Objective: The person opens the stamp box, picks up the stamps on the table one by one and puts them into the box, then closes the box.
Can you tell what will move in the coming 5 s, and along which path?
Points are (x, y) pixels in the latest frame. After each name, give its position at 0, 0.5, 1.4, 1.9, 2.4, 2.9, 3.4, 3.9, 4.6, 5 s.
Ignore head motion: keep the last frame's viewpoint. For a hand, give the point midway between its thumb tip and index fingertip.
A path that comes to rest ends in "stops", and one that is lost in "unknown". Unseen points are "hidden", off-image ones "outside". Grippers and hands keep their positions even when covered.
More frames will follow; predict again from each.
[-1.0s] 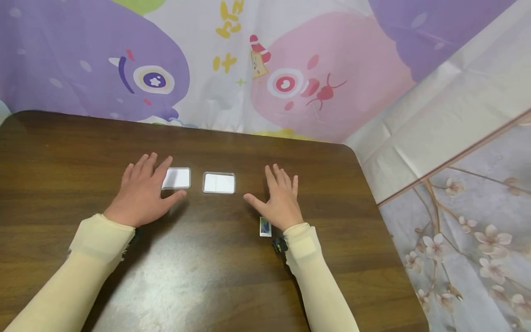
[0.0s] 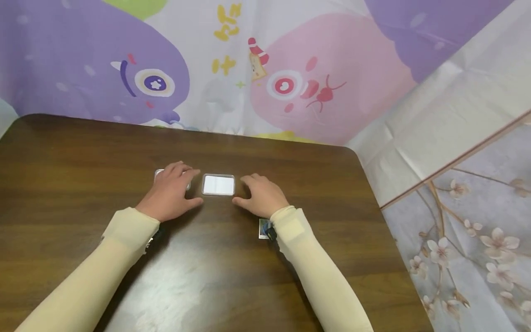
clear plastic box lid: (218, 184) (218, 184) (217, 184) (217, 185) (218, 185) (222, 178) (225, 169) (233, 169) stops
right hand: (236, 188) (227, 181) (224, 186) (225, 186) (224, 186) (229, 180) (232, 173) (239, 174) stops

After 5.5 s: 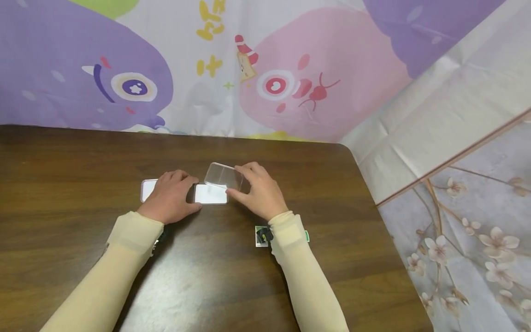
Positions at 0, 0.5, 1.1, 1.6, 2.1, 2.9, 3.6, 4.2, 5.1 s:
clear plastic box lid: (224, 176) (225, 176) (227, 173) (230, 172) (248, 168) (283, 176) (289, 183) stops
right hand: (230, 179) (233, 177) (234, 175) (237, 174) (253, 170) (285, 176) (291, 185) (286, 174) (236, 178)

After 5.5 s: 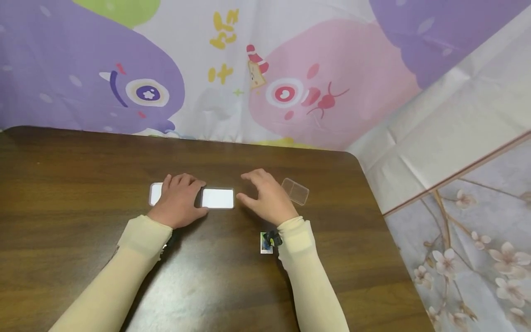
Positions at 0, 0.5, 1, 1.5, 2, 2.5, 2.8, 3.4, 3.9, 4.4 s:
left hand: (206, 194) (207, 194) (207, 186) (178, 188) (160, 192) (160, 199) stops

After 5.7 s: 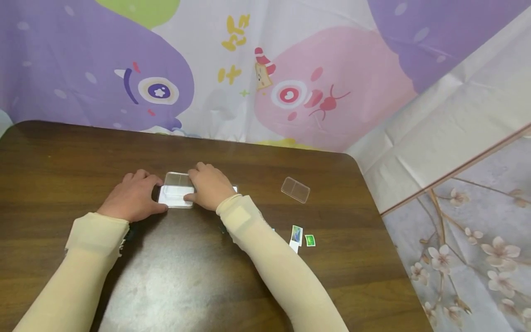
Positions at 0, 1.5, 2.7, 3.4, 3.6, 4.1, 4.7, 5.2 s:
clear plastic box lid: (180, 185) (254, 163) (295, 166) (301, 172) stops
right hand: (189, 186) (253, 167) (293, 169) (299, 174) (299, 175) (297, 166) (264, 178) (269, 185)

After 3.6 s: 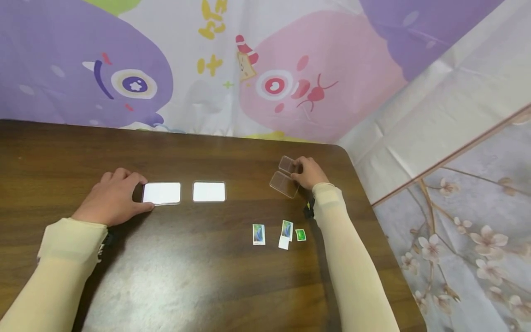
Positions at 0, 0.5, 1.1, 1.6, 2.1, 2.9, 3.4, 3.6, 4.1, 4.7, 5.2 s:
blue-green stamp with white border: (259, 234) (259, 234) (259, 234) (259, 234) (259, 234) (248, 222) (246, 218) (246, 219) (244, 218) (243, 217) (239, 210)
right hand: (289, 169) (286, 160) (251, 174) (257, 181) (254, 195) (246, 210) (245, 210) (245, 212) (244, 212) (240, 209) (237, 203)

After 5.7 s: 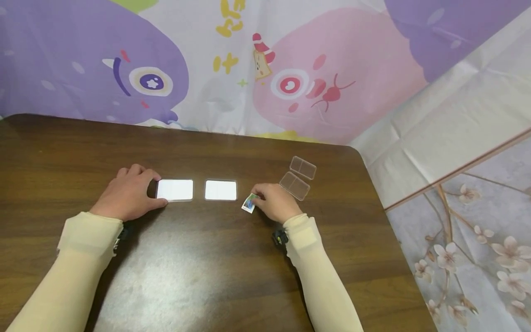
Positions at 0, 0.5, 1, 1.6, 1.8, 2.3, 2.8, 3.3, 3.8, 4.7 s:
blue-green stamp with white border: (250, 203) (250, 204) (254, 192) (255, 178) (253, 176) (251, 178) (243, 181) (179, 188) (166, 189) (166, 192)
right hand: (249, 199) (250, 196) (254, 187) (258, 174) (257, 173) (254, 174) (245, 176) (183, 180) (169, 181) (169, 189)

